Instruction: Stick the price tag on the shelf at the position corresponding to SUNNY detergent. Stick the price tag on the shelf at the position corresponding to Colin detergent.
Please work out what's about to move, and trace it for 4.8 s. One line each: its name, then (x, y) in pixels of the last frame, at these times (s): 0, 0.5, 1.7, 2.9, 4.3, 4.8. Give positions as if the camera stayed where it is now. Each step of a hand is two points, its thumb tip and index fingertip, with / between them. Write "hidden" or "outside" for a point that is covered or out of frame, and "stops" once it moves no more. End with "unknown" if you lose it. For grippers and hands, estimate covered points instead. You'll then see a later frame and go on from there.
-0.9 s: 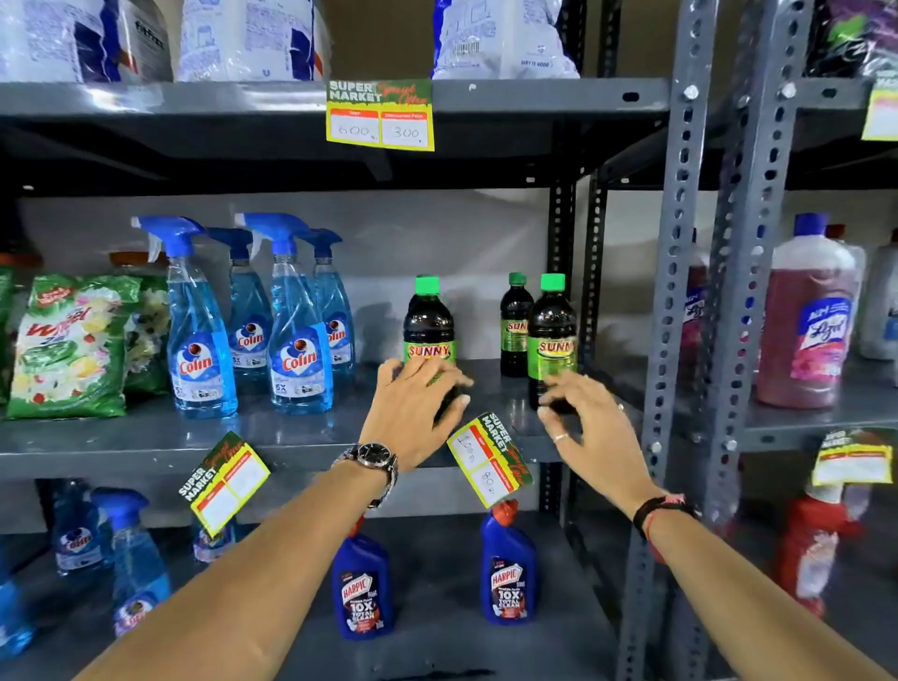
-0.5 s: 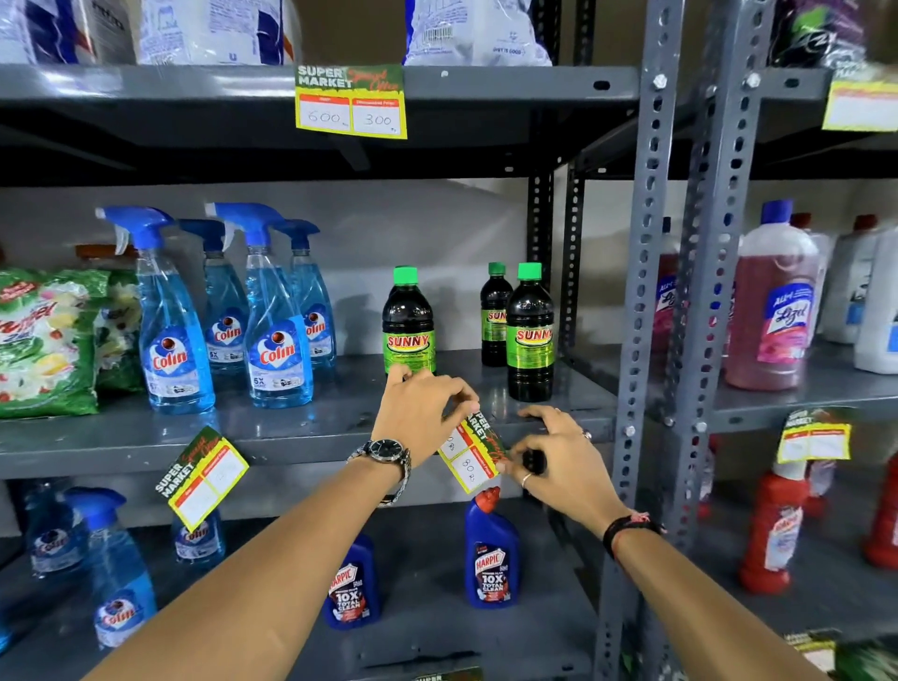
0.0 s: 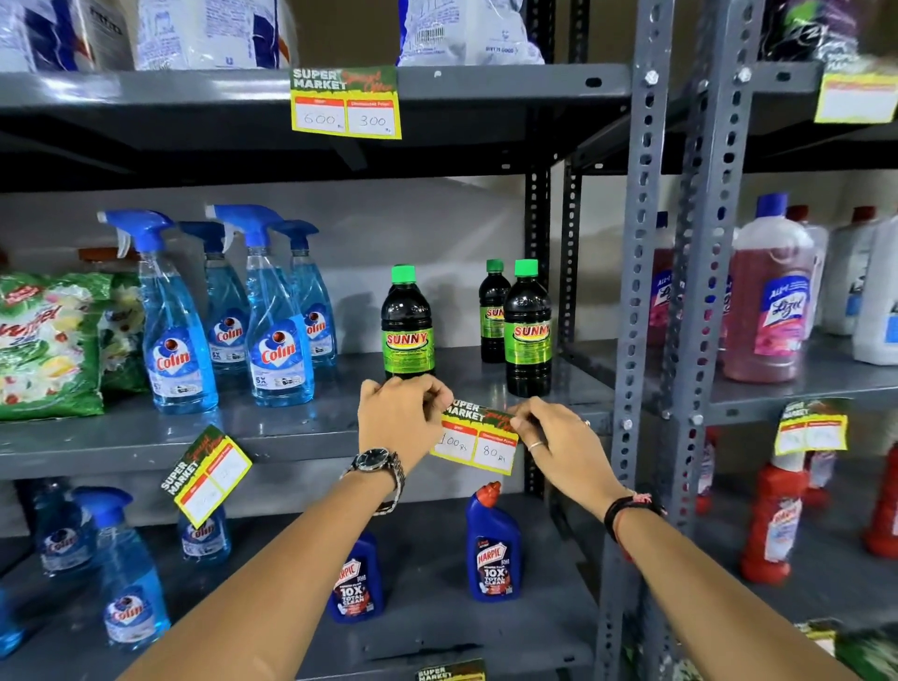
yellow supermarket price tag marked 100/80: (477, 437) (479, 456) (479, 449) (458, 452) stops
yellow supermarket price tag with red stripe: (208, 477) (208, 477) (208, 477) (148, 481) (165, 477) (176, 475)
left hand: (433, 396)/(440, 402) (437, 421)/(431, 426) (419, 435)/(417, 429) (164, 476)/(169, 487) (150, 441)/(135, 448) (157, 440)/(118, 442)
right hand: (516, 421)/(516, 422) (512, 429)/(515, 437) (526, 426)/(526, 399) (199, 432)/(217, 424) (217, 442)/(221, 442) (212, 447)/(219, 430)

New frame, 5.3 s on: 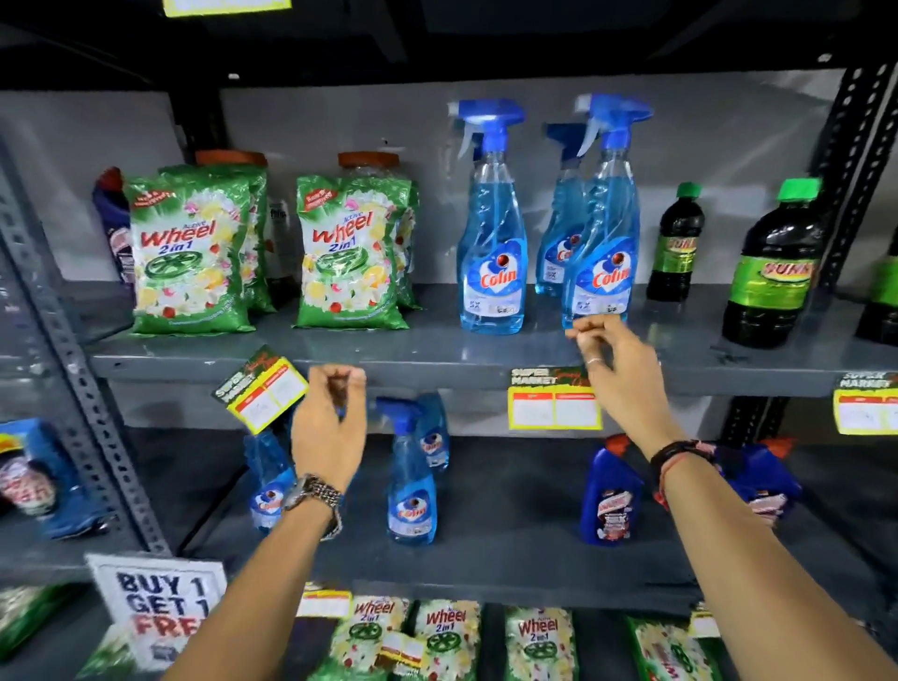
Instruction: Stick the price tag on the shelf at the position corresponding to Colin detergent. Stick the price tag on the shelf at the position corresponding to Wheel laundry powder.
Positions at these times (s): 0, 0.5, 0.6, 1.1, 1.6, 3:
yellow supermarket price tag marked 85/42: (261, 389) (232, 390) (229, 391) (188, 379) (196, 396) (200, 390)
left hand: (360, 370)/(355, 378) (211, 377)/(205, 418) (217, 379)/(191, 420) (173, 347)/(168, 369) (186, 367)/(185, 379) (209, 350)/(210, 350)
right hand: (584, 337)/(575, 330) (275, 353)/(284, 340) (255, 355)/(262, 342) (248, 343)/(245, 343) (251, 373)/(250, 372) (274, 358)/(265, 340)

